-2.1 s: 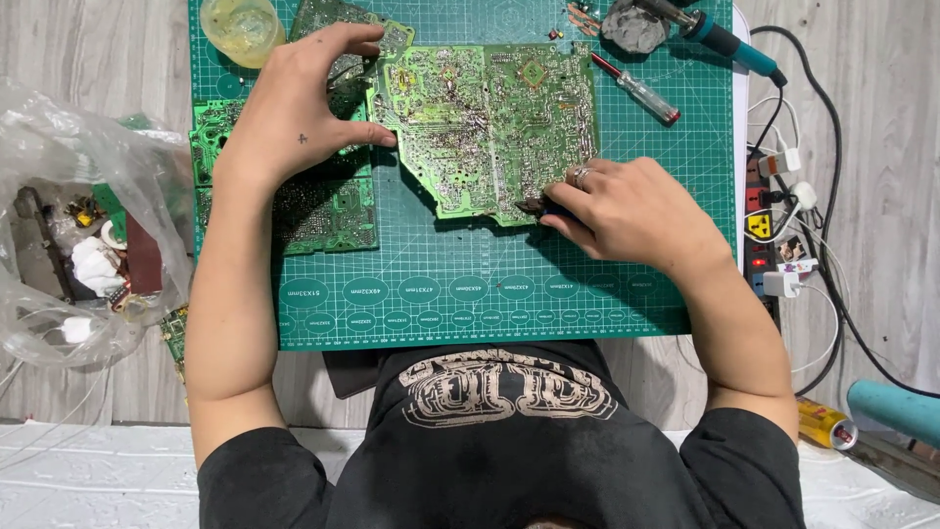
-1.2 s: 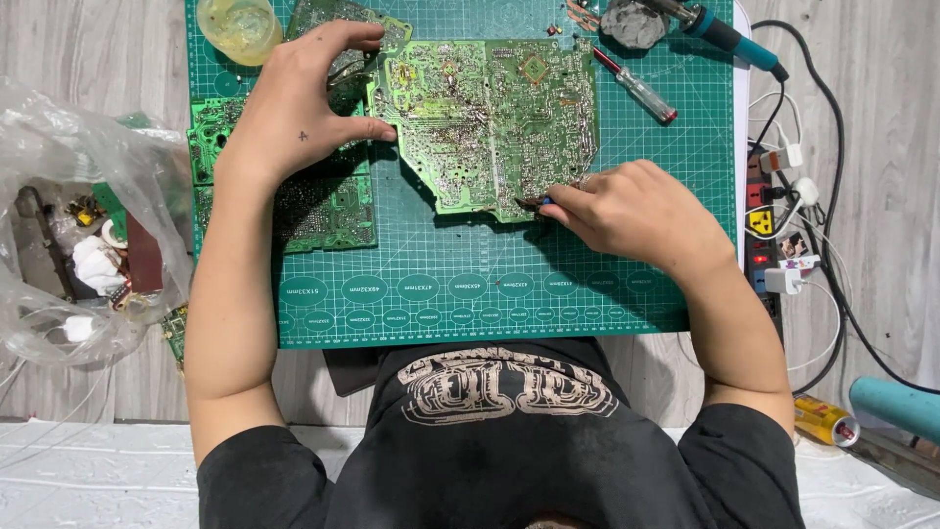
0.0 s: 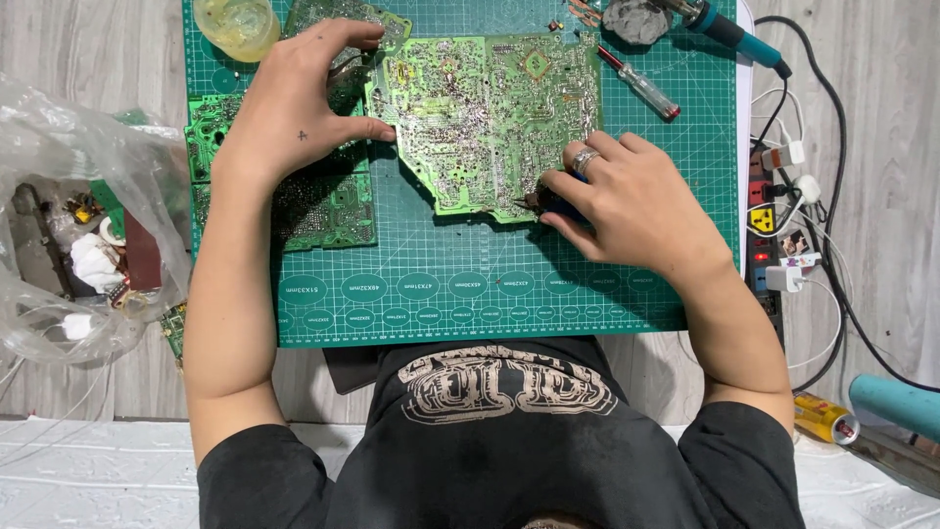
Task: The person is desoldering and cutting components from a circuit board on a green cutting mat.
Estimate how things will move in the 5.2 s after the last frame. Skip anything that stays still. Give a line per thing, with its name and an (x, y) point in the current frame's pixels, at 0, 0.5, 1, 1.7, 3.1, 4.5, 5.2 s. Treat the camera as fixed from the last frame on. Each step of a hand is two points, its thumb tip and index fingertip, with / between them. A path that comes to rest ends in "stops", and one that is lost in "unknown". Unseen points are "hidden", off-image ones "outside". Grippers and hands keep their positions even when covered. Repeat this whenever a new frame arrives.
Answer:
left hand: (394, 140)/(380, 28) (396, 138)/(381, 41) (396, 137)/(382, 45) stops

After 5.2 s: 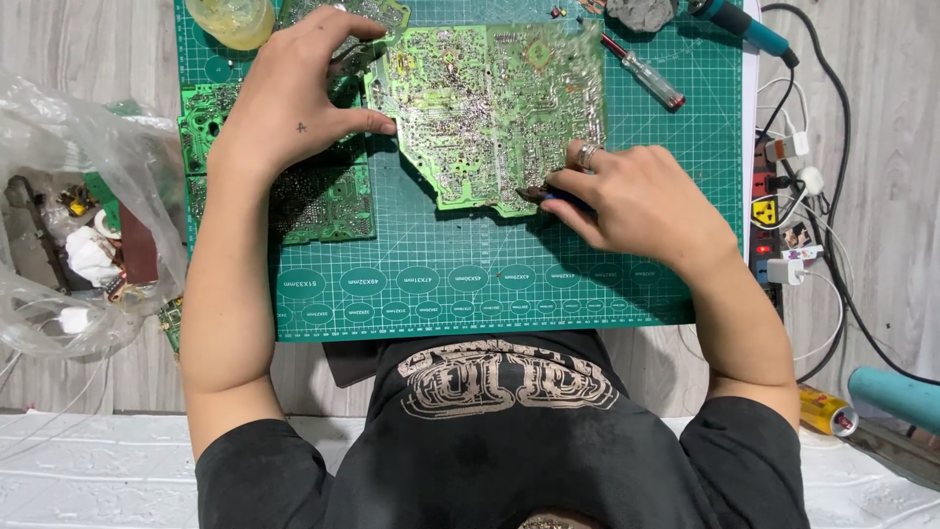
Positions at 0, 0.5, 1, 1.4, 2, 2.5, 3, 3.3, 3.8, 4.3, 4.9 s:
right hand: (545, 206)/(557, 180) (542, 205)/(549, 170) (542, 204)/(555, 170) (542, 204)/(563, 187) (545, 203)/(547, 164) (543, 206)/(556, 179) (542, 206)/(545, 168) (543, 205)/(544, 165) (547, 204)/(559, 176) stops

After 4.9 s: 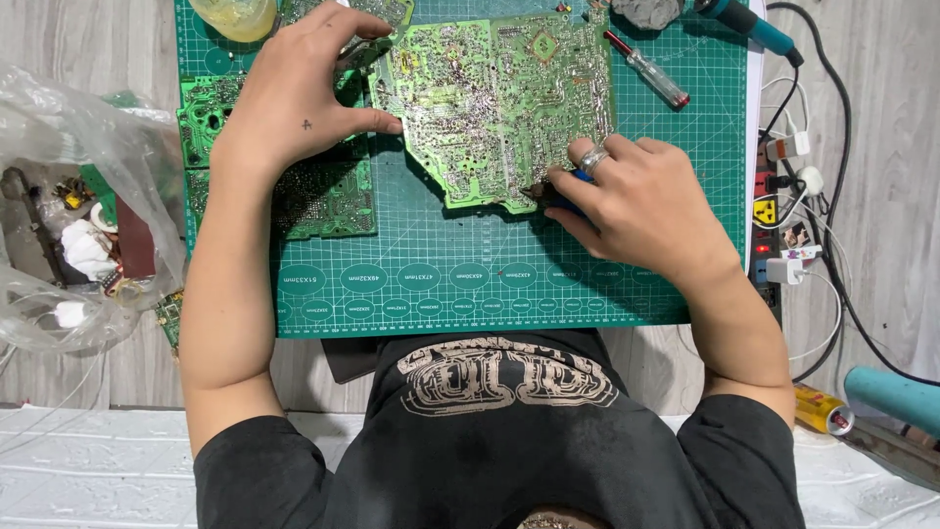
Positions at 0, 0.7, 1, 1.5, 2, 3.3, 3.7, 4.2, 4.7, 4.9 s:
blue-handled flush cutters: (564, 193) (578, 182) (575, 182) (579, 181) stops
right hand: (546, 205)/(565, 178) (559, 196)/(562, 158) (557, 194)/(558, 156) (559, 200)/(559, 160) (569, 199)/(571, 156) (567, 199)/(563, 162) (571, 193)/(574, 164) (567, 194)/(566, 157) (573, 195)/(575, 167) (575, 193)/(573, 167)

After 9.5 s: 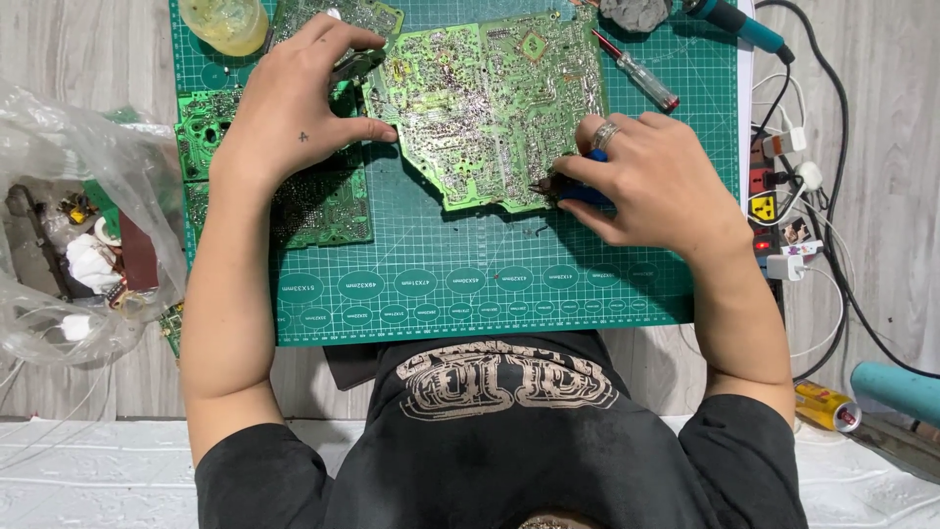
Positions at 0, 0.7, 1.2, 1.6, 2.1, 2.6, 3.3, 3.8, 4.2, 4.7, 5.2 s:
right hand: (560, 199)/(565, 163) (558, 185)/(568, 150) (551, 189)/(558, 148) stops

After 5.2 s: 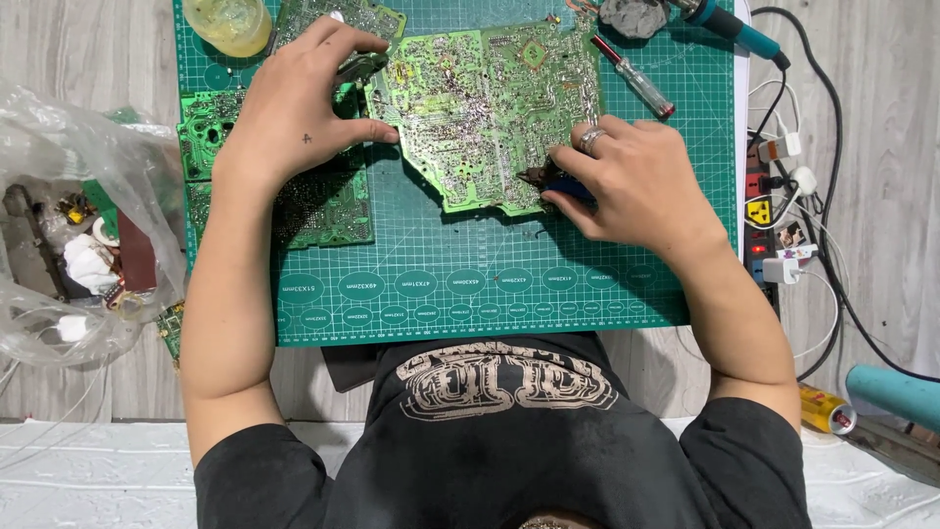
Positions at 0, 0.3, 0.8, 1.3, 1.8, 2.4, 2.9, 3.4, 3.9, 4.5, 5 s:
right hand: (546, 190)/(561, 155) (546, 192)/(578, 166) (550, 188)/(566, 163) (548, 190)/(566, 150) (542, 189)/(570, 163) (545, 183)/(564, 152) (551, 172)/(572, 139) (550, 180)/(561, 134) (543, 189)/(552, 147) (545, 188)/(555, 155) (548, 188)/(556, 163)

